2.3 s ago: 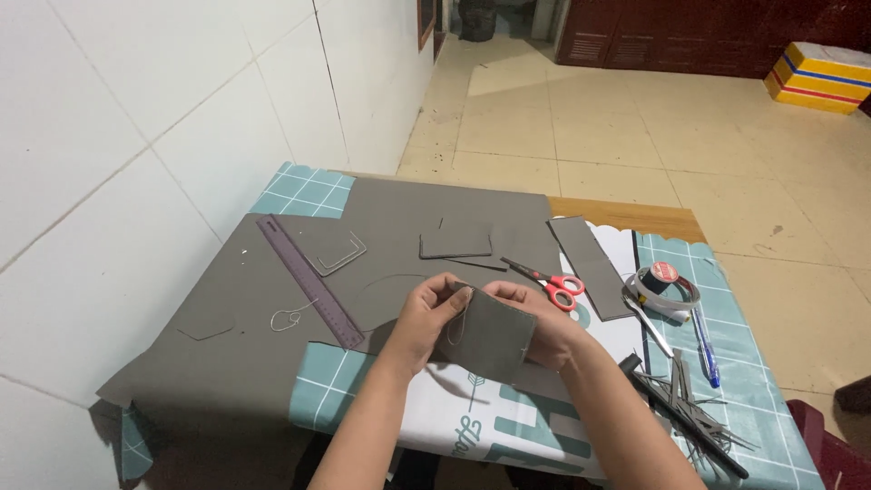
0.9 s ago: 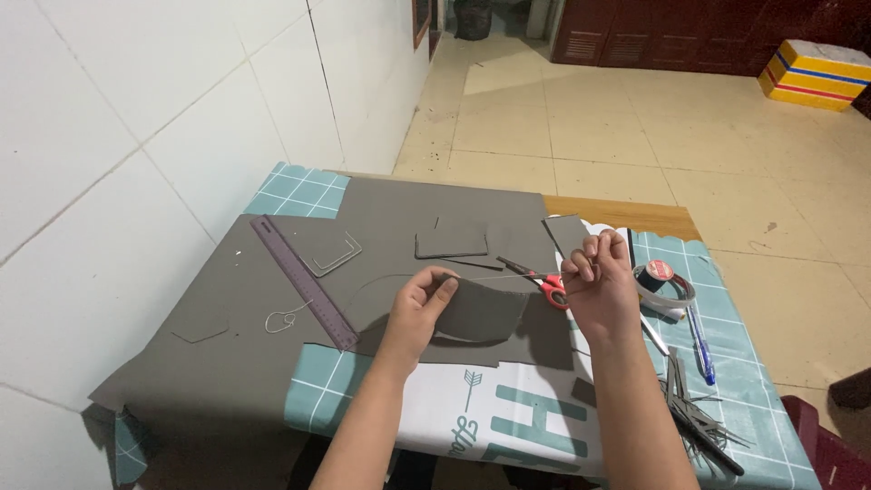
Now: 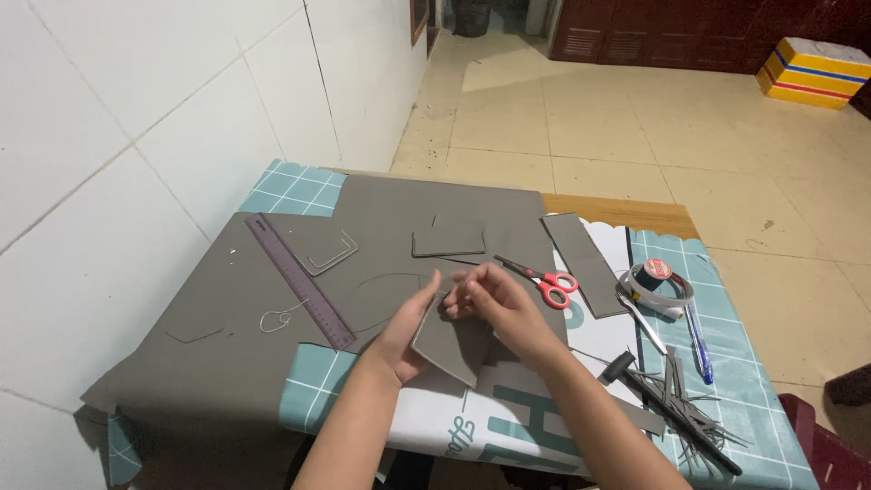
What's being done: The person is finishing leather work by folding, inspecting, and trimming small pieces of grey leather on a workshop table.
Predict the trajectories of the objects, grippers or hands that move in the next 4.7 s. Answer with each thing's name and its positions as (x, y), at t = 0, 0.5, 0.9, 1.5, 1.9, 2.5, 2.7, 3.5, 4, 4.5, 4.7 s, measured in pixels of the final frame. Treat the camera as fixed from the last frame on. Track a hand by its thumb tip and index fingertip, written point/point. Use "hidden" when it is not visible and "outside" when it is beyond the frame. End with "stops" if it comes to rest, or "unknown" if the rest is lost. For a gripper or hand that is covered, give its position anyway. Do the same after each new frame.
grey leather pouch piece: (449, 340) (473, 365) (477, 347) (453, 308) (452, 309) (452, 309) (453, 309) (457, 297) (457, 287) (456, 286) (455, 299)
needle with pale thread: (456, 287) (526, 295) (547, 287) (463, 283) (458, 282) (458, 283) (458, 282) (464, 283) (461, 284) (462, 281) (450, 269)
left hand: (440, 270)/(465, 277) (475, 346)/(499, 312) (474, 312)/(476, 311) (441, 276)/(444, 271) (448, 278)/(449, 276) (448, 279)/(448, 278) (447, 279)/(447, 280) (458, 289)/(462, 287) (454, 277)/(454, 277) (458, 286)/(462, 283) (445, 276)/(448, 273)
right hand: (462, 286)/(453, 288) (565, 239)/(558, 236) (595, 234)/(590, 232) (472, 285)/(463, 280) (468, 290)/(460, 285) (467, 288)/(460, 284) (468, 290)/(461, 285) (475, 292)/(466, 287) (471, 285)/(468, 292) (473, 279)/(466, 286) (520, 256)/(500, 264)

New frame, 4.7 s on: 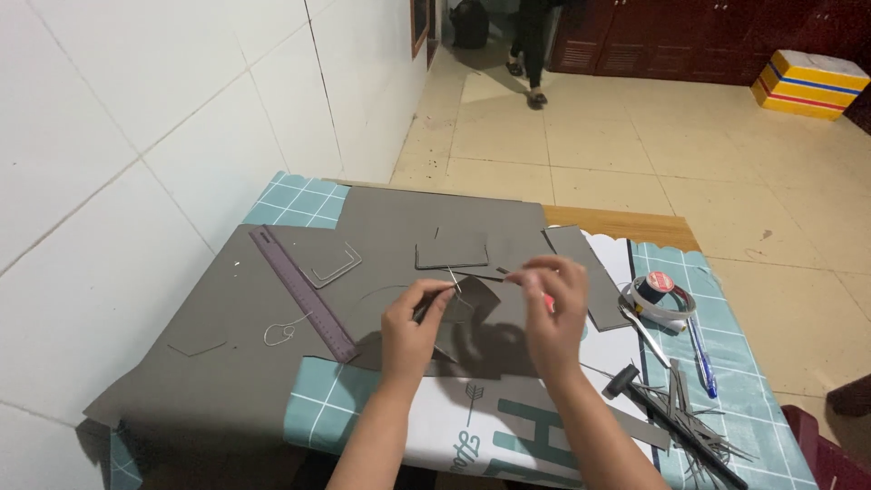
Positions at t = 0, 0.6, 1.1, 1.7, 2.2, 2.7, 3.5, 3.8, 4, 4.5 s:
grey leather pouch piece: (461, 313) (479, 352) (480, 352) (474, 343) (472, 321) (466, 292) (474, 309) (479, 291) (475, 279) (476, 277)
needle with pale thread: (456, 283) (464, 322) (476, 316) (551, 271) (570, 269) (587, 269) (502, 346) (479, 315) stops
left hand: (452, 290)/(454, 288) (475, 310)/(467, 307) (479, 312)/(470, 311) (470, 305)/(459, 304) (456, 297)/(447, 281) (453, 300)/(464, 296) (440, 294)/(453, 297) (452, 298)/(460, 280) (468, 313)/(458, 275) (475, 325)/(461, 278)
right hand: (527, 271)/(506, 279) (478, 301)/(471, 307) (487, 287)/(482, 289) (614, 247)/(612, 247) (636, 251)/(634, 248) (637, 247)/(628, 247) (526, 308)/(513, 310) (487, 316)/(480, 308) (482, 313)/(473, 304) (489, 313)/(479, 304)

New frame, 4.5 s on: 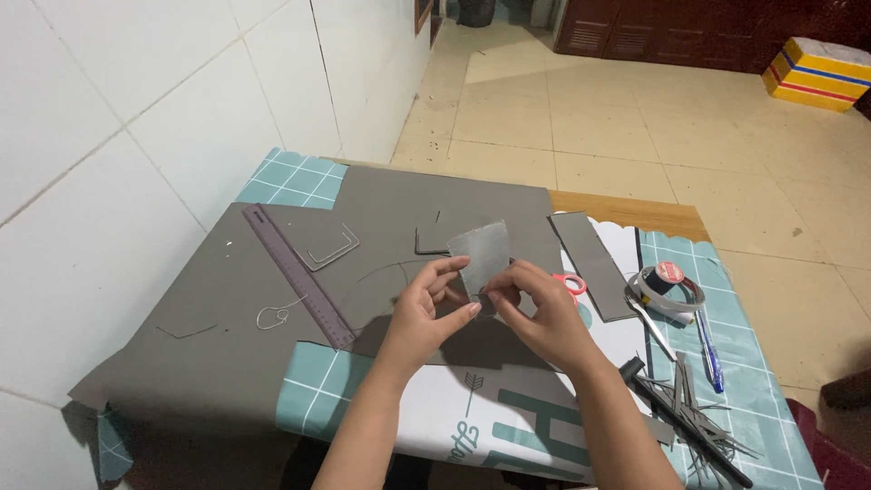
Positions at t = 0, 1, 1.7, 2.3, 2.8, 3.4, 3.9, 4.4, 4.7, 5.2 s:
grey leather pouch piece: (480, 261) (477, 260) (480, 261) (475, 263) (493, 263) (470, 276) stops
needle with pale thread: (480, 295) (483, 294) (482, 296) (471, 289) (465, 283) (452, 278) (444, 273) (466, 282) (475, 285) (477, 288)
left hand: (478, 311)/(464, 263) (479, 309)/(460, 264) (477, 312)/(464, 266) (475, 303)/(457, 255) (477, 290)/(472, 277) (444, 266)/(449, 269) (429, 263)/(433, 266) (454, 272)/(455, 272) (470, 283)/(474, 280) (475, 289)/(480, 285)
right hand: (492, 300)/(482, 290) (500, 299)/(485, 289) (500, 302)/(485, 292) (493, 304)/(482, 291) (485, 295)/(479, 289) (477, 295)/(474, 292) (497, 271)/(487, 273) (492, 277)/(483, 281) (494, 276)/(484, 277) (481, 281)/(472, 285)

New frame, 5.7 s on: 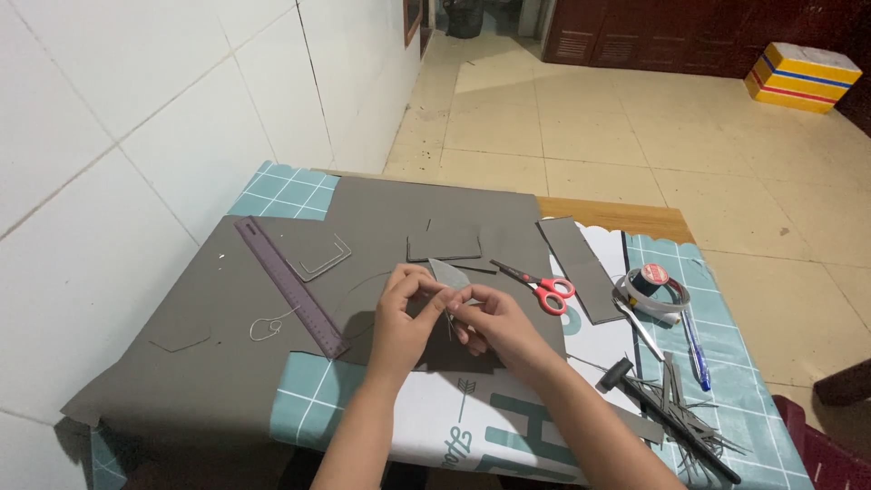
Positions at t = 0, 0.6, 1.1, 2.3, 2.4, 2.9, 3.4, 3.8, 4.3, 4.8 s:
grey leather pouch piece: (450, 286) (446, 309) (446, 309) (447, 297) (446, 297) (446, 297) (448, 297) (444, 297) (444, 297) (461, 309)
needle with pale thread: (449, 308) (412, 301) (393, 316) (363, 316) (361, 316) (358, 320) (361, 316) (404, 319) (445, 295) (481, 293)
left hand: (453, 289)/(447, 293) (411, 267)/(417, 274) (358, 270)/(361, 273) (311, 282)/(309, 280) (307, 284)/(305, 282) (291, 291)/(288, 291) (292, 284)/(297, 288) (387, 266)/(396, 273) (443, 291)/(449, 290) (465, 313)/(467, 321)
right hand: (447, 304)/(444, 309) (447, 306)/(443, 303) (439, 328)/(433, 306) (429, 332)/(413, 317) (430, 331)/(414, 316) (432, 325)/(419, 314) (431, 326)/(416, 312) (437, 307)/(425, 289) (441, 301)/(431, 303) (510, 260)/(499, 250)

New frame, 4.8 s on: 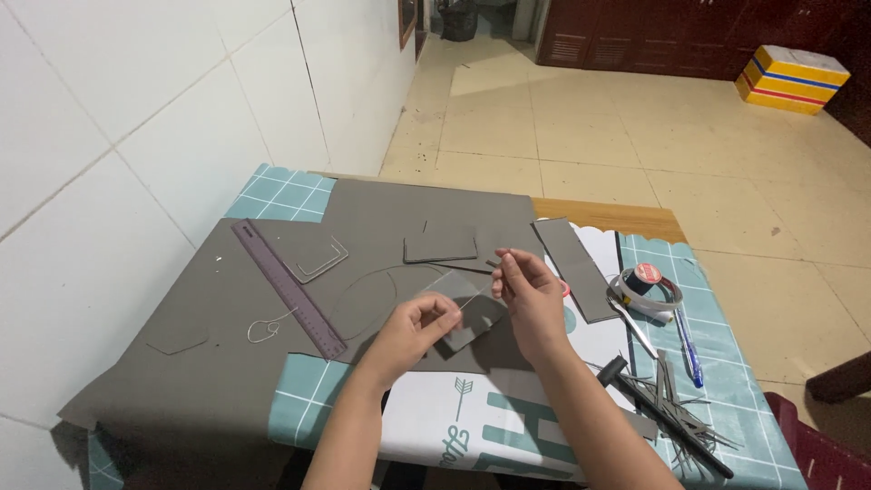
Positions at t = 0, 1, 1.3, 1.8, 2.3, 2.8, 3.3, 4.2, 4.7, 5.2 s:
needle with pale thread: (478, 294) (457, 292) (450, 304) (451, 304) (455, 302) (459, 309) (466, 303) (477, 298) (483, 297) (487, 296)
left hand: (462, 313)/(464, 321) (439, 306)/(451, 284) (444, 310)/(447, 282) (447, 312)/(452, 284) (451, 309)/(456, 282) (433, 296)/(435, 274) (442, 310)/(440, 310) (440, 315)/(436, 312) stops
right hand: (506, 261)/(495, 251) (467, 294)/(458, 286) (461, 308)/(451, 296) (452, 311)/(450, 299) (456, 297)/(452, 293) (462, 299)/(462, 297) (474, 296)/(475, 293) (503, 275)/(502, 273) (525, 267)/(523, 265) (537, 262)/(536, 259)

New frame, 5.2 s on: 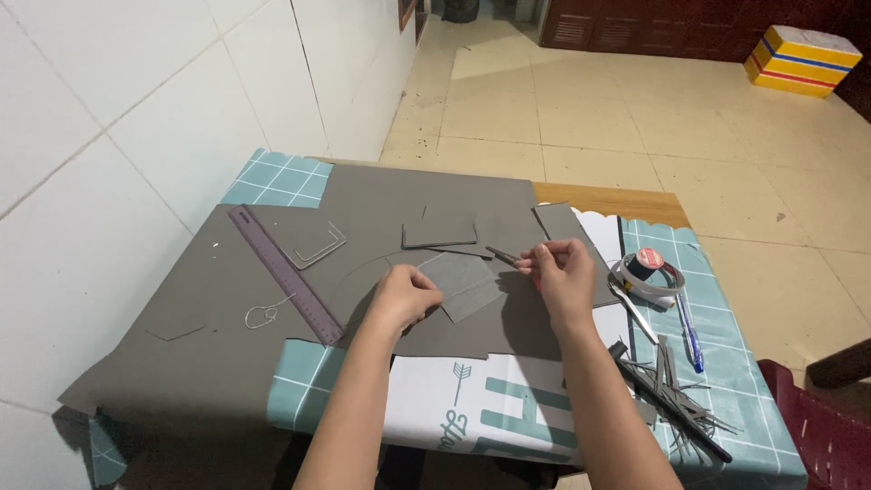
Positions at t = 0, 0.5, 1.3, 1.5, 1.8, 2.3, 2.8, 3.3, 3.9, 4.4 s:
needle with pale thread: (486, 282) (485, 284) (505, 280) (506, 275) (479, 263) (421, 289) (380, 283) (372, 281) stops
red-handled scissors: (523, 268) (523, 268) (523, 268) (523, 268) (523, 268) (523, 268) (530, 272) (543, 266) (568, 226) (442, 334)
left hand: (440, 306)/(432, 299) (432, 297)/(433, 297) (440, 305)/(437, 306) (440, 306)/(436, 305) (466, 287)/(458, 257) (421, 267)/(434, 264) (336, 262)/(358, 250) (309, 269)/(333, 263) (305, 273)/(330, 268) (303, 272)/(330, 270)
right hand: (537, 248)/(535, 245) (535, 247)/(535, 246) (539, 236)/(537, 236) (536, 235)/(534, 235) (496, 257)/(494, 255) (534, 262)/(530, 251) (553, 286)/(555, 278) (553, 286)/(561, 283) (556, 250)/(559, 246) (455, 315)/(458, 365)

